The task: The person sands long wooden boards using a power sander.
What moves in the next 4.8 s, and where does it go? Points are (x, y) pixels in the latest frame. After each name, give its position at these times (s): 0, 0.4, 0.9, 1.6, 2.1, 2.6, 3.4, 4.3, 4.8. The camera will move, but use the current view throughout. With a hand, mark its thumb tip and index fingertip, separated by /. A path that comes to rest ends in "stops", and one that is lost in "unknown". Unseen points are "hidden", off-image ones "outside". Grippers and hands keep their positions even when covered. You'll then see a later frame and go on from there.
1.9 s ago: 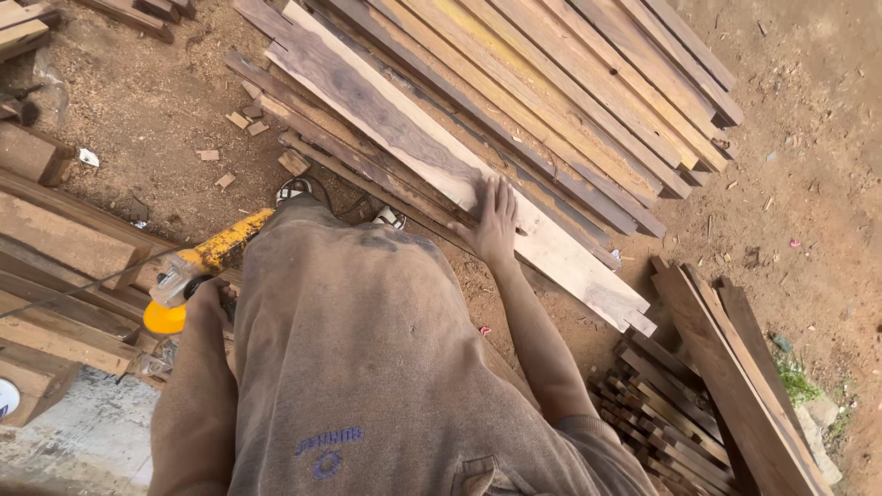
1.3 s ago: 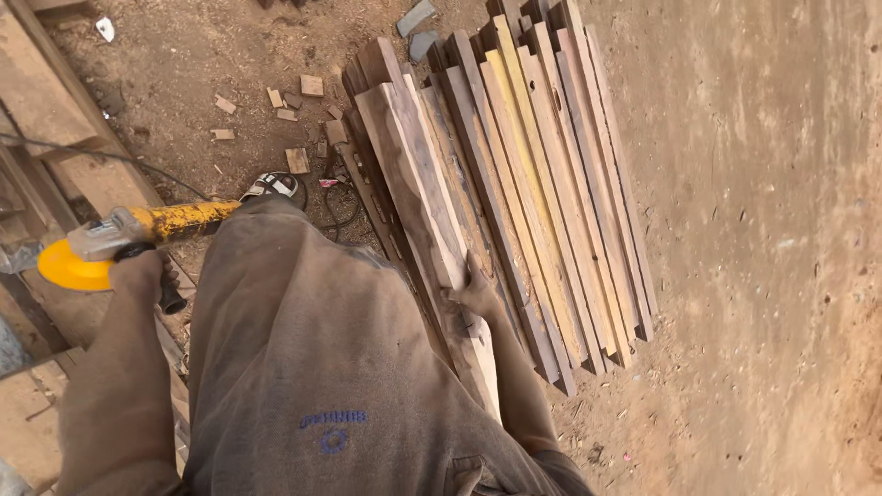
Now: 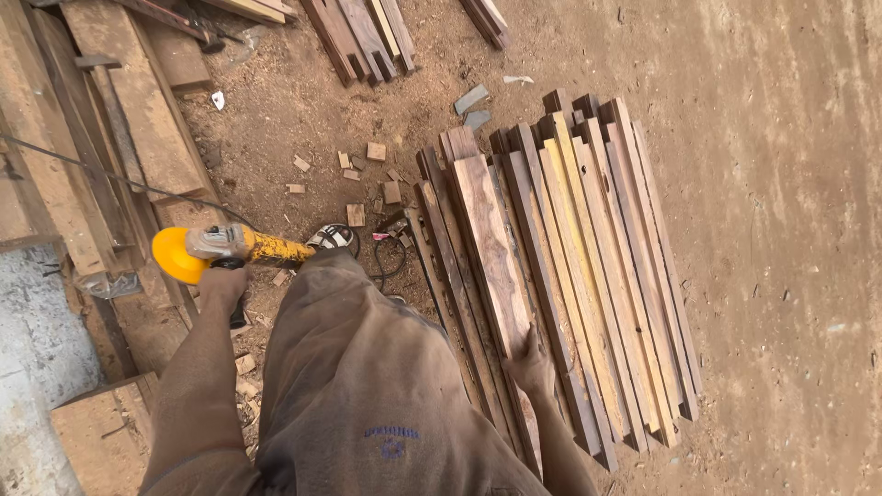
yellow power sander: (229, 244) (216, 247) (251, 236) (398, 196) (401, 205) (461, 249) (537, 269) (531, 253) (528, 259)
long two-tone wooden board: (506, 296) (510, 277) (508, 284) (511, 289) (519, 291) (535, 336) stops
left hand: (249, 271)/(240, 279) (239, 274)/(234, 280) (258, 272)/(250, 278) (376, 223)/(358, 210) (384, 229)/(362, 218) (435, 264)/(427, 254) (504, 263)/(489, 255) (504, 230)/(502, 226) (506, 232)/(505, 226)
right hand: (511, 363)/(538, 325) (497, 339)/(535, 309) (493, 330)/(545, 315) (508, 370)/(546, 359) (506, 344)/(556, 337) (475, 307)/(481, 293) (529, 335)/(543, 340) (553, 251)/(524, 265) (549, 252)/(525, 263)

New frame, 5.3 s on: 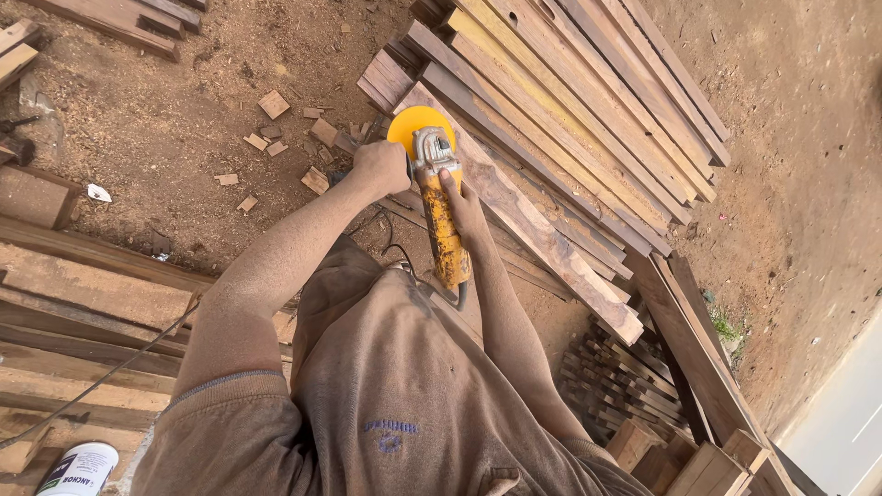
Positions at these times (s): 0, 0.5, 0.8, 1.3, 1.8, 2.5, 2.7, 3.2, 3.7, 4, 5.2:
yellow power sander: (437, 182) (444, 186) (434, 162) (453, 208) (499, 259) (538, 305) (517, 275) (432, 195) (463, 259) (517, 333) (416, 182)
left hand: (396, 178)/(390, 171) (402, 174)/(396, 165) (390, 153)/(384, 140) (413, 197)/(411, 185) (466, 245)/(463, 231) (525, 283)/(524, 271) (494, 255)/(491, 242) (389, 176)/(385, 166) (429, 248)/(420, 238) (497, 318)/(493, 306) (372, 171)/(365, 166)
right hand: (446, 173)/(442, 189) (453, 173)/(441, 188) (445, 150)/(433, 167) (467, 203)/(451, 213) (516, 259)/(495, 263) (558, 309)/(526, 308) (537, 279)/(508, 280) (454, 192)/(434, 195) (480, 265)/(467, 268) (534, 338)/(509, 339) (421, 194)/(438, 181)

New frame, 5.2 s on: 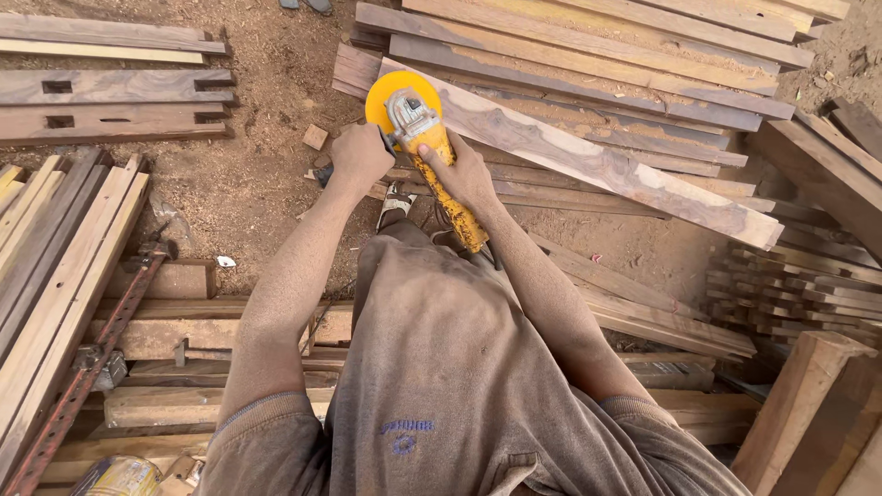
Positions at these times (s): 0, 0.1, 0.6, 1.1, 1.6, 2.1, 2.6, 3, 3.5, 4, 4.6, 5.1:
yellow power sander: (423, 142) (439, 156) (456, 165) (577, 219) (692, 265) (638, 229) (442, 135) (490, 167) (641, 251) (697, 286) (536, 186) (614, 253)
left hand: (383, 152)/(377, 150) (394, 162)/(387, 156) (418, 175)/(408, 167) (534, 207)/(530, 203) (654, 243)/(650, 240) (597, 212)/(594, 206) (401, 142)/(390, 138) (452, 166)/(438, 165) (600, 238)/(591, 230) (662, 256)/(659, 251) (515, 211)/(485, 199) (579, 246)/(567, 235)
right hand: (420, 153)/(442, 130) (435, 162)/(455, 143) (460, 174)/(482, 156) (587, 223)/(590, 215) (707, 269)/(694, 267) (653, 230)/(642, 228) (444, 139)/(457, 124) (499, 175)/(506, 166) (656, 261)/(654, 250) (728, 294)/(703, 289) (550, 205)/(554, 184) (636, 273)/(635, 259)

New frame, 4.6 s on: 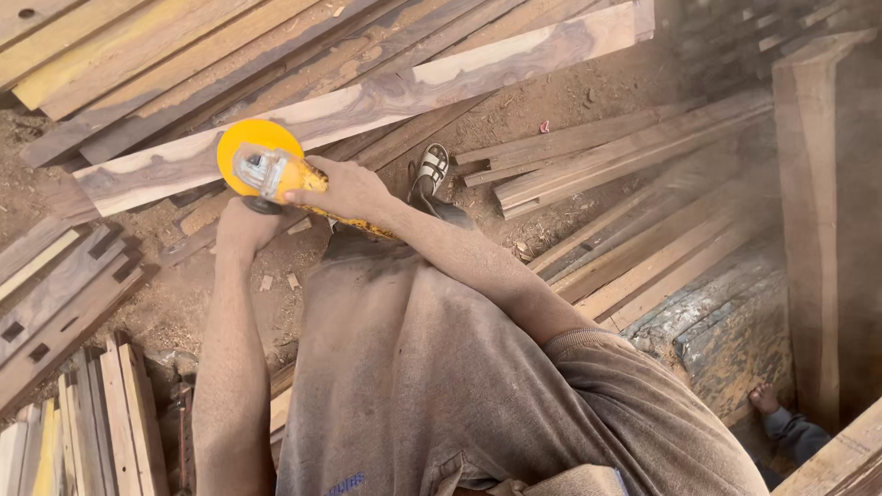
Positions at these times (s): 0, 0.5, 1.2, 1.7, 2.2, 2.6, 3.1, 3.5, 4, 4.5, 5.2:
yellow power sander: (292, 178) (428, 156) (580, 114) (520, 105) (470, 113) (478, 126) (510, 106) (490, 116) (467, 125) (436, 140) (373, 205)
left hand: (304, 210)/(284, 217) (400, 176)/(389, 173) (526, 114)/(516, 102) (494, 106)/(481, 101) (443, 114)/(434, 108) (440, 123)/(425, 120) (464, 101)/(455, 97) (452, 112)/(437, 110) (425, 125)/(409, 119) (392, 148)/(375, 138) (359, 224)/(338, 221)
right hand: (288, 198)/(309, 158) (430, 172)/(450, 143) (597, 116)/(598, 111) (525, 110)/(541, 103) (475, 123)/(492, 112) (485, 133)/(502, 125) (522, 111)/(529, 115) (498, 121)/(514, 119) (476, 129)/(490, 125) (444, 149)/(456, 142) (376, 219)/(387, 187)

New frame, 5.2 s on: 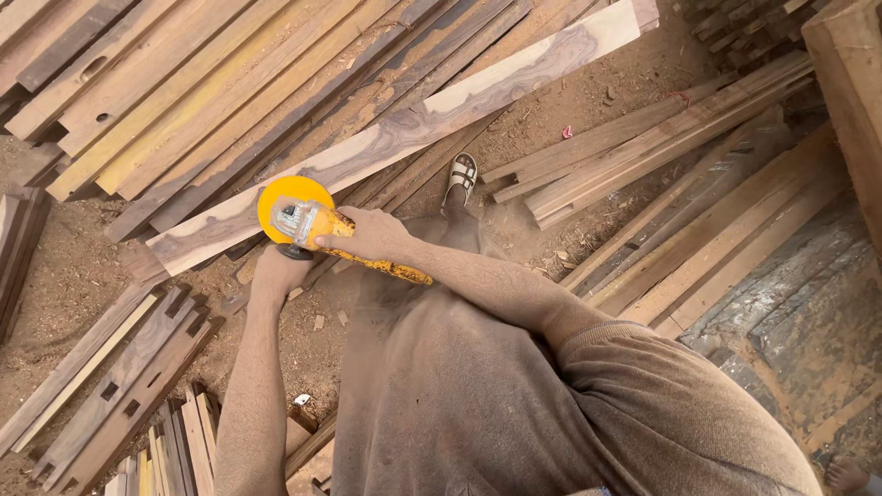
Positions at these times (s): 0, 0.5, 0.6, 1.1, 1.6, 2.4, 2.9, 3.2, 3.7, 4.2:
yellow power sander: (328, 229) (514, 158) (537, 153) (660, 115) (450, 161) (182, 292) (280, 239) (261, 255) (399, 194) (639, 78)
left hand: (320, 247)/(305, 245) (472, 175)/(461, 175) (500, 167)/(484, 168) (621, 116)/(603, 109) (424, 176)/(418, 171) (188, 315)/(190, 321) (281, 266)/(280, 262) (264, 282)/(260, 280) (380, 221)/(374, 219) (594, 89)/(584, 81)
right hand: (317, 243)/(338, 210) (521, 169)/(530, 154) (547, 164)/(555, 149) (677, 116)/(663, 123) (455, 170)/(450, 169) (164, 316)/(190, 273) (261, 265)/(285, 232) (243, 283)/(271, 250) (395, 213)/(415, 181) (650, 79)/(639, 92)

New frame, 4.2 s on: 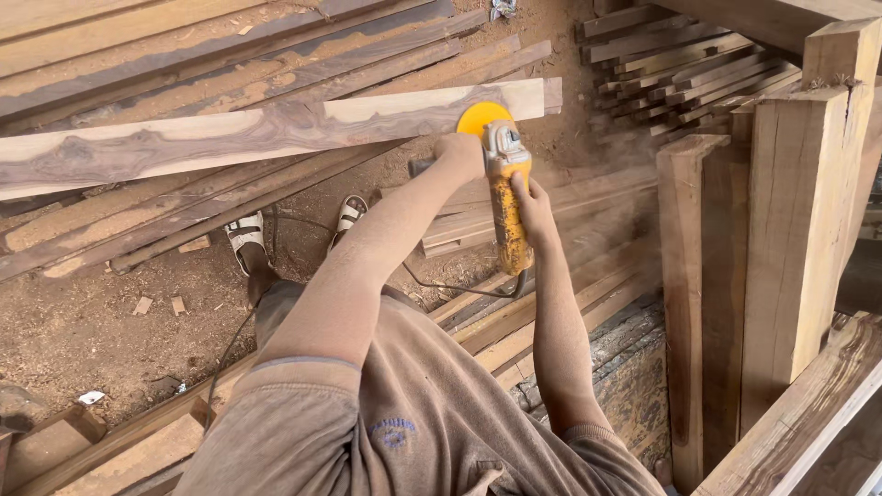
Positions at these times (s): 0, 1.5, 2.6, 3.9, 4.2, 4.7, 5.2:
yellow power sander: (506, 171) (71, 209) (405, 204) outside outside outside (361, 75)
left hand: (475, 166)/(469, 157) (44, 232)/(32, 237) (369, 194)/(362, 190) outside outside outside (289, 102)/(277, 85)
right hand: (513, 173)/(503, 180) (34, 226)/(103, 199) (403, 207)/(409, 210) outside outside outside (346, 79)/(368, 56)

